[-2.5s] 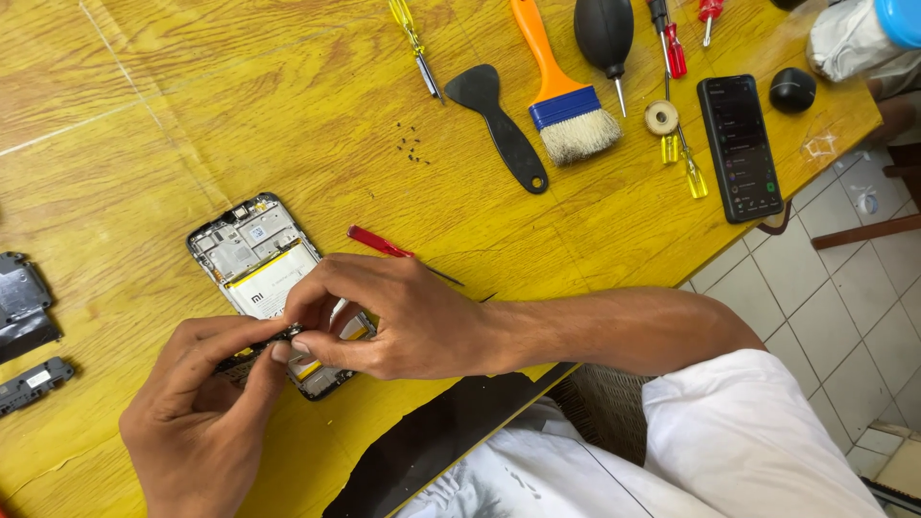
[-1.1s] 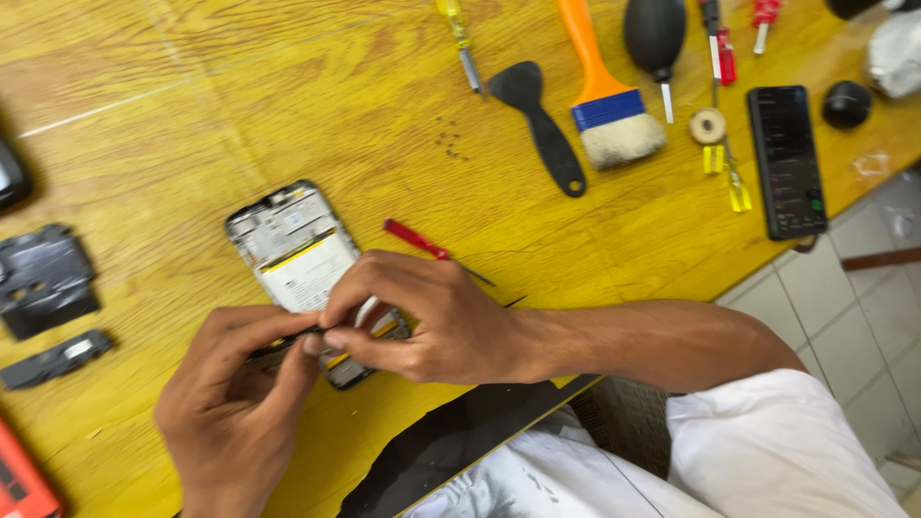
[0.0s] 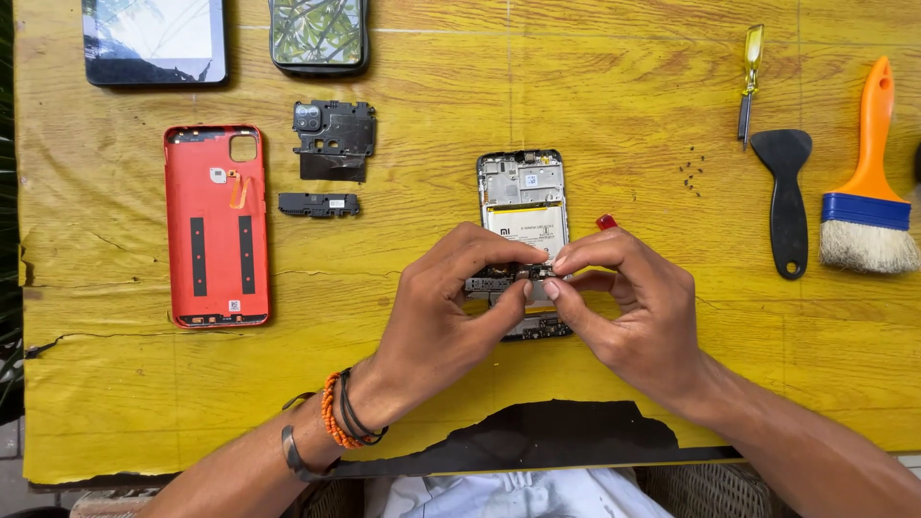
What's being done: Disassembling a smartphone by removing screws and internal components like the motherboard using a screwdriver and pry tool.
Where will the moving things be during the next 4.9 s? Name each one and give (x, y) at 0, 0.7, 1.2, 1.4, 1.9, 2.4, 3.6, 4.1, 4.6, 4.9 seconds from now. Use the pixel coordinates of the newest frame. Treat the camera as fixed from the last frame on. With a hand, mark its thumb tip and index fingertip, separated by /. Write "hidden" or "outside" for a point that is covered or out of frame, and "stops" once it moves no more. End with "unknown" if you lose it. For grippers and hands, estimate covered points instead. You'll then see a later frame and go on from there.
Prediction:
left hand: (534, 279)/(541, 258) (538, 281)/(541, 263) (535, 281)/(536, 268) (537, 283)/(538, 267) (536, 282)/(536, 269) (534, 282)/(537, 271) (527, 286)/(531, 275) (530, 286)/(540, 263) (530, 286)/(539, 263) (527, 281)/(531, 266)
right hand: (551, 284)/(562, 272) (547, 285)/(558, 275) (545, 288)/(557, 277) (545, 286)/(558, 276) (544, 289)/(557, 279) (547, 293)/(561, 283) (550, 302)/(572, 285) (559, 298)/(586, 272) (559, 298)/(590, 272) (549, 302)/(584, 265)

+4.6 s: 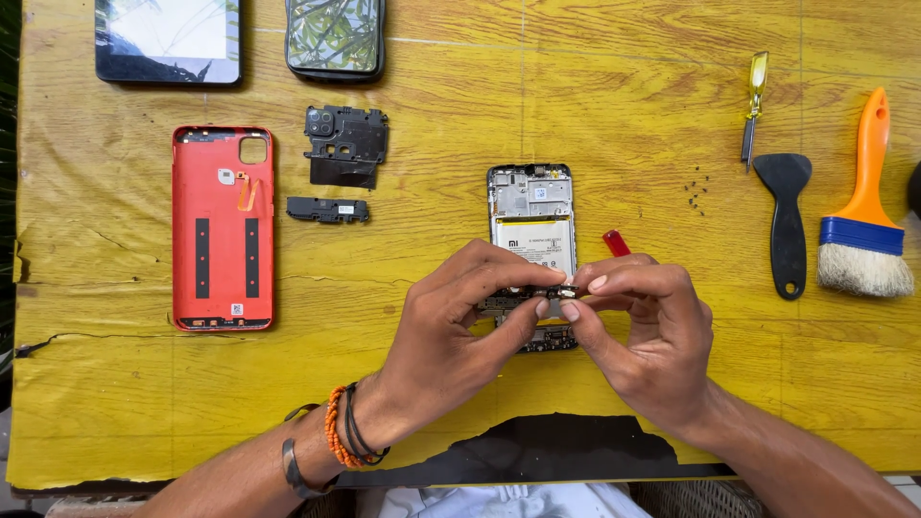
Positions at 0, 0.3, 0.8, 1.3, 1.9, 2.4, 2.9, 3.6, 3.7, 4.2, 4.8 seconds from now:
phone motherboard: (530, 295) (526, 294) (529, 274) (542, 295) (612, 376) (595, 314) (585, 322) (577, 329) (570, 321) (349, 256) (347, 261)
left hand: (545, 300)/(556, 277) (542, 295)/(548, 280) (537, 293)/(538, 253) (538, 291)/(536, 305) (605, 400)/(606, 382) (596, 339)/(592, 295) (571, 303)/(581, 300) (578, 316)/(589, 296) (577, 324)/(598, 279) (368, 297)/(369, 230) (427, 318)/(428, 229)
right hand: (570, 311)/(602, 287) (560, 315)/(596, 280) (573, 300)/(589, 279) (591, 299)/(595, 273) (662, 336)/(667, 305) (634, 289)/(636, 269) (625, 299)/(630, 282) (615, 303)/(623, 284) (619, 293)/(622, 277) (631, 279)/(626, 276) (617, 252)/(612, 245)

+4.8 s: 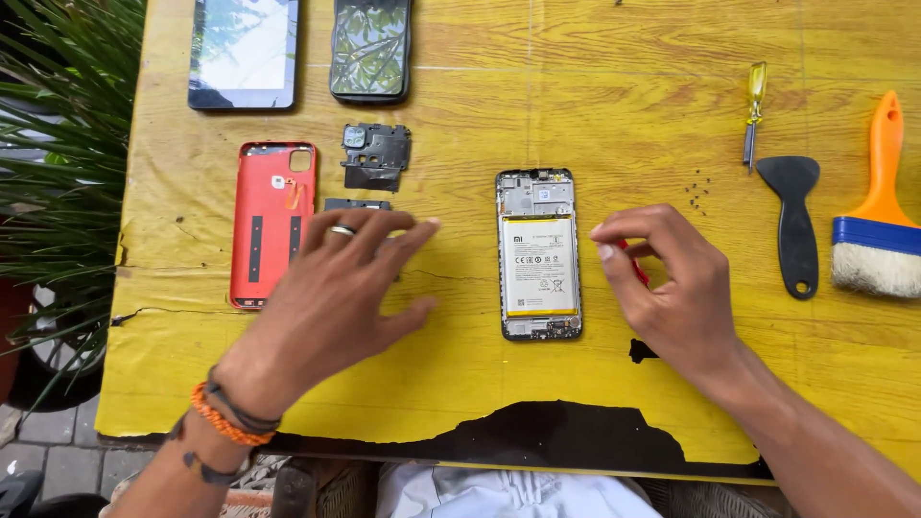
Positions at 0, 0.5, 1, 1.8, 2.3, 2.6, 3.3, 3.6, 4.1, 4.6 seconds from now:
small charging port board: (553, 328) (553, 328) (553, 328) (560, 324) (548, 311) (416, 326) (347, 302) stops
red-handled screwdriver: (639, 273) (639, 273) (639, 273) (639, 273) (639, 273) (639, 273) (639, 273) (639, 273) (653, 243) (677, 210)
left hand: (433, 304)/(434, 224) (542, 326)/(553, 214) (535, 349)/(553, 233) (541, 310)/(523, 317) (535, 311)/(524, 293) (401, 330)/(388, 315) (333, 316)/(319, 297) (425, 332)/(413, 262) (544, 328)/(555, 203) (549, 332)/(557, 218)
right hand: (606, 246)/(601, 239) (671, 211)/(669, 206) (598, 294)/(607, 272) (629, 254)/(635, 258) (632, 256)/(638, 260) (630, 250)/(633, 258) (629, 238)/(628, 239) (619, 274)/(644, 227) (644, 249)/(641, 203) (684, 206)/(699, 184)

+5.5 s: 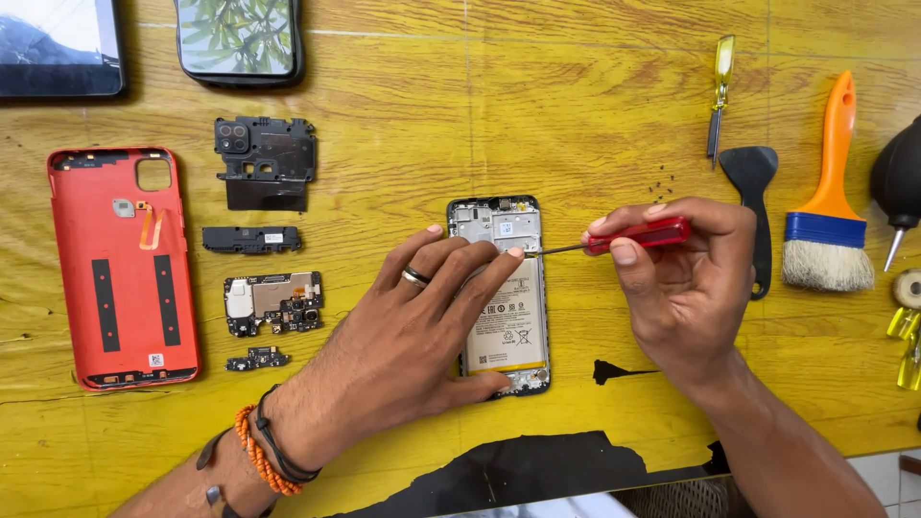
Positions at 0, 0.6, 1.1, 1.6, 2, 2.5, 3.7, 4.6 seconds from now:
red-handled screwdriver: (612, 242) (576, 197) (574, 186) (574, 218) (564, 174) (573, 184) (573, 189) (576, 196)
left hand: (508, 386)/(516, 254) (507, 381)/(508, 250) (504, 369)/(502, 244) (508, 361)/(504, 236) (505, 362)/(503, 236) (502, 372)/(503, 236) stops
right hand: (622, 244)/(664, 218) (571, 196)/(591, 159) (568, 186)/(586, 157) (564, 215)/(584, 182) (552, 175)/(562, 126) (555, 176)/(577, 151) (556, 175)/(571, 171) (554, 182)/(572, 179)

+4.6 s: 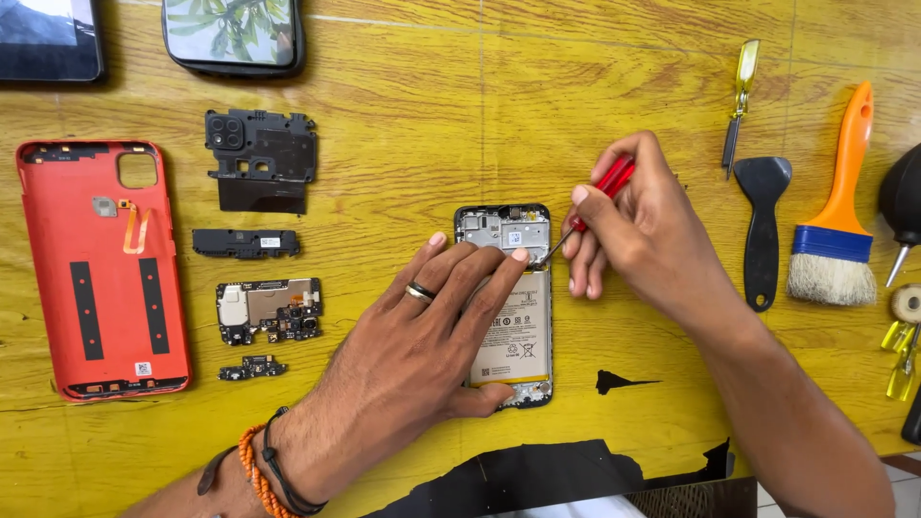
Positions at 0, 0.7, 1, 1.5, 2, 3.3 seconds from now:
red-handled screwdriver: (591, 206) (594, 210) (592, 216) (583, 211) (595, 223) (597, 336)
left hand: (511, 388)/(520, 254) (508, 394)/(516, 256) (508, 393)/(517, 256) (510, 395)/(517, 260) (508, 397)/(517, 261) (496, 409)/(512, 274)
right hand: (570, 191)/(588, 187) (567, 199)/(583, 191) (566, 205)/(583, 197) (565, 205)/(578, 198) (562, 223)/(584, 213) (552, 340)/(587, 327)

